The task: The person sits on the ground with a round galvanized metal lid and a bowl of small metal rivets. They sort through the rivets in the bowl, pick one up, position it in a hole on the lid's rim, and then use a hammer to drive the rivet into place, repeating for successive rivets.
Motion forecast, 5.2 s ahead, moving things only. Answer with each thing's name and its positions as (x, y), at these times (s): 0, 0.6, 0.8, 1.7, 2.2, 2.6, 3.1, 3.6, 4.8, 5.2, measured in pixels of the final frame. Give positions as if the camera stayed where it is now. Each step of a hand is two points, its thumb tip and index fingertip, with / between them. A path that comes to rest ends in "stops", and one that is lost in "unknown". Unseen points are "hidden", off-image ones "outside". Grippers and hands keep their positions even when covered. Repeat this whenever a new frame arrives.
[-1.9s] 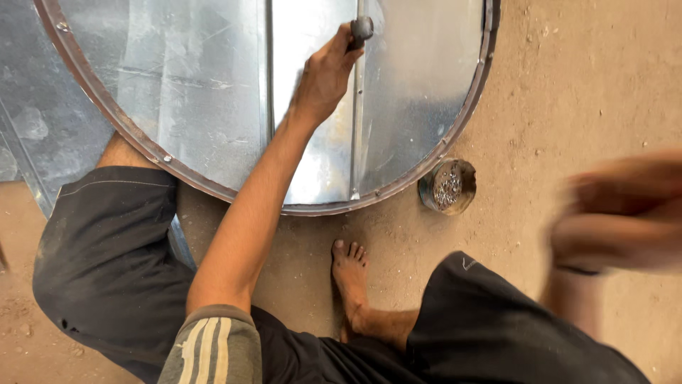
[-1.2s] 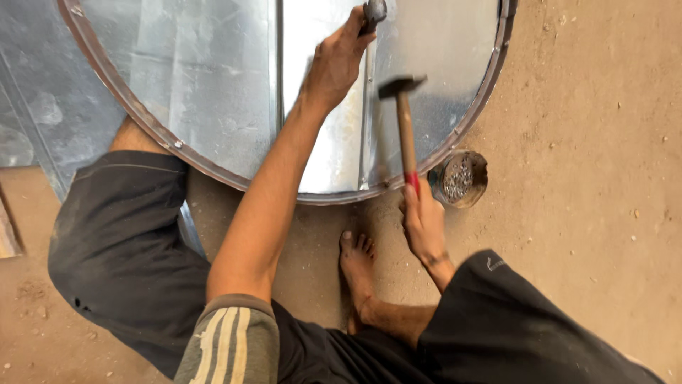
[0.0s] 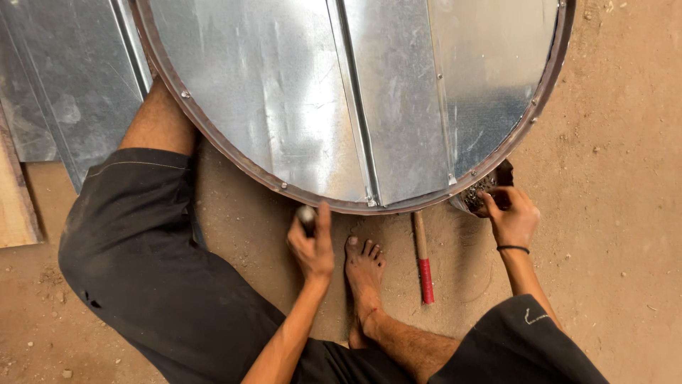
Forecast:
round galvanized metal lid: (354, 59) (371, 120) (423, 160) (355, 102) (342, 92) (343, 102) (327, 74) stops
hammer with red grip: (421, 247) (421, 247) (421, 247) (445, 256) (378, 123) (390, 129) (373, 124) (417, 159) (390, 166) (359, 185)
steel punch: (307, 218) (373, 239) (370, 237) (362, 230) (368, 229) (364, 193) (356, 136) (347, 62) (364, 74) (355, 73)
left hand: (326, 208)/(324, 220) (388, 213)/(379, 243) (433, 218)/(424, 252) (371, 210)/(364, 230) (375, 211)/(370, 225) (376, 217)/(370, 231) (366, 227)/(356, 256) (354, 85)/(350, 61) (359, 96)/(359, 72) (359, 90)/(357, 65)
right hand: (482, 190)/(493, 189) (409, 200)/(413, 192) (375, 161)/(381, 150) (446, 285)/(441, 284) (396, 181)/(401, 177) (403, 190)/(409, 187) (396, 182)/(404, 182) (424, 209)/(420, 215) (428, 195)/(432, 199) (423, 196)/(425, 204)

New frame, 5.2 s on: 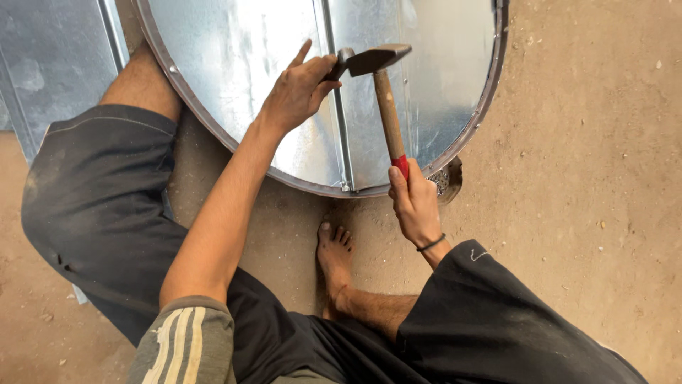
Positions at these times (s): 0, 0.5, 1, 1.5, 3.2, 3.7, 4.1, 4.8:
round galvanized metal lid: (323, 59) (323, 59) (323, 59) (323, 59) (323, 59) (325, 34) (322, 22) (309, 2)
hammer with red grip: (387, 109) (372, 107) (385, 104) (399, 100) (395, 213) (590, 224) (440, 166) (389, 244)
steel punch: (339, 65) (276, 22) (292, 26) (339, 62) (317, 202) (281, 190) (277, 187) (259, 187)
left hand: (341, 81)/(341, 57) (295, 28)/outside (317, 38)/(306, 7) (339, 80)/(337, 45) (340, 168)/(334, 187) (294, 169)/(292, 193) (289, 163)/(287, 185) (246, 138)/(252, 161)
right hand: (397, 171)/(397, 181) (391, 161)/(380, 169) (402, 164)/(394, 172) (438, 175)/(433, 176) (400, 188)/(395, 186) (477, 174)/(468, 158) (403, 177)/(402, 174) (414, 178)/(429, 167)

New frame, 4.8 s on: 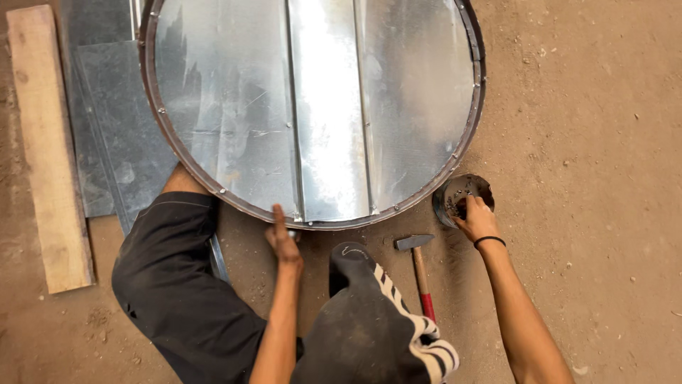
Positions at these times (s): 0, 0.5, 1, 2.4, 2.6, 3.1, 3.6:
round galvanized metal lid: (313, 80) (310, 100) (304, 125) (292, 94) stops
hammer with red grip: (420, 272) (420, 272) (420, 272) (489, 96) (401, 53) (448, 41) (512, 24)
steel punch: (292, 236) hidden hidden (323, 37) (332, 13) (370, 34) (370, 34)
left hand: (277, 196)/(284, 214) (276, 226)/(287, 243) (324, 239)/(324, 239) (338, 38)/(333, 30) (352, 4)/outside (374, 45)/(375, 25) (373, 46)/(374, 25)
right hand: (445, 208)/(459, 195) (460, 205)/(469, 204) (429, 196)/(433, 191) (452, 177)/(451, 160) (398, 99)/(394, 104) (551, 59)/(519, 60) (460, 92)/(454, 86)

